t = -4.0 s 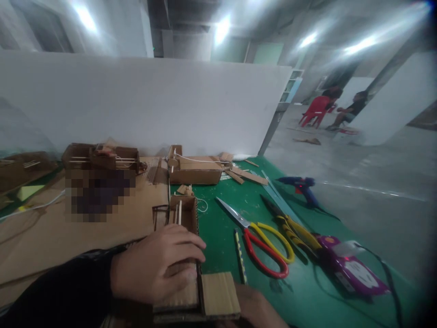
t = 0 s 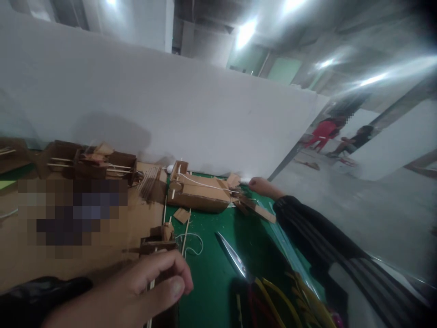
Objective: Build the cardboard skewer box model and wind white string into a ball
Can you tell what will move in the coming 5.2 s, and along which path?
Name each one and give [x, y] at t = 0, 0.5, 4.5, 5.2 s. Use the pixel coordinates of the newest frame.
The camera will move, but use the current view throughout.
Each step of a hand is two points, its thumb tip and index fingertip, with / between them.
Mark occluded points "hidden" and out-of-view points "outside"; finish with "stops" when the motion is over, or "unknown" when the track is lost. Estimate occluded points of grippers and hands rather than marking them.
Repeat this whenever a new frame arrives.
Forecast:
left hand: [185, 277]/[184, 293] [186, 281]/[183, 296] [105, 160]/[102, 154] [101, 166]/[94, 160]

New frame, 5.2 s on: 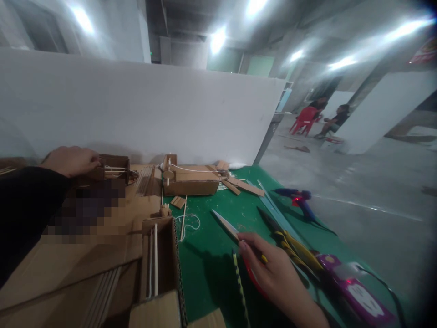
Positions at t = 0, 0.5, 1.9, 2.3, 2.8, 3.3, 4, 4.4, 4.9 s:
narrow cardboard strip: [234, 233] [234, 229] [214, 244] [217, 241] [219, 241] [219, 241] [218, 250] [238, 199] [232, 211]
left hand: [99, 166]/[92, 162] [94, 156]/[89, 155] [200, 246]/[203, 243] [198, 238]/[200, 235] [200, 250]/[201, 242] [200, 250]/[198, 246] [203, 262]/[200, 258] [195, 257]/[194, 259] [175, 290]/[180, 287]
right hand: [241, 243]/[236, 241] [245, 240]/[239, 254] [228, 245]/[220, 239] [234, 243]/[225, 237] [234, 237]/[226, 231] [226, 245]/[225, 255] [231, 236]/[225, 238] [244, 206]/[244, 193] [228, 226]/[224, 223]

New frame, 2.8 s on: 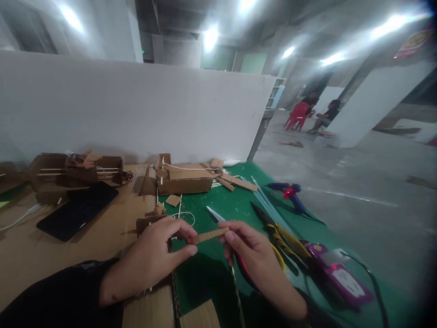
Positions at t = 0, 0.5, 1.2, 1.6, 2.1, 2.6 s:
open cardboard box model with skewers: [150, 296] [150, 296] [150, 296] [150, 296] [150, 296] [149, 313]
narrow cardboard strip: [210, 235] [210, 235] [209, 244] [229, 195] [225, 207] [225, 207]
left hand: [192, 245]/[194, 238] [193, 246]/[191, 242] [196, 257]/[193, 252] [187, 252]/[186, 253] [168, 284]/[173, 281] [183, 320]/[187, 325]
right hand: [225, 231]/[217, 226] [217, 238]/[217, 249] [222, 230]/[217, 233] [236, 201]/[236, 189] [221, 221]/[218, 219] [216, 225]/[213, 226]

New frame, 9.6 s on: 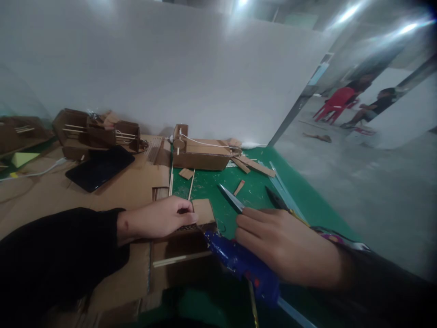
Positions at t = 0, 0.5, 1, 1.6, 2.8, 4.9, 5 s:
blue hot glue gun: [244, 264] [245, 264] [247, 261] [253, 259] [259, 255] hidden [276, 204]
right hand: [237, 240]/[247, 249] [237, 238]/[249, 247] [243, 235]/[252, 247] [247, 240]/[255, 246] [256, 250]/[257, 247] unknown

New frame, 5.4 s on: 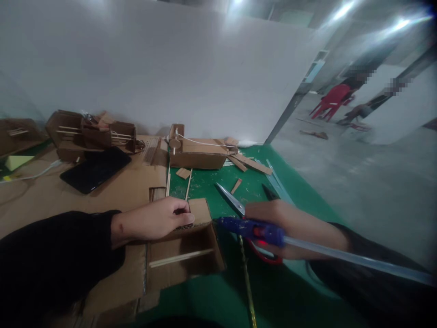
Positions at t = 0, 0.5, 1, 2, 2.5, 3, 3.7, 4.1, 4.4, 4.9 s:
blue hot glue gun: [254, 231] [257, 229] [259, 233] hidden hidden [327, 179] stops

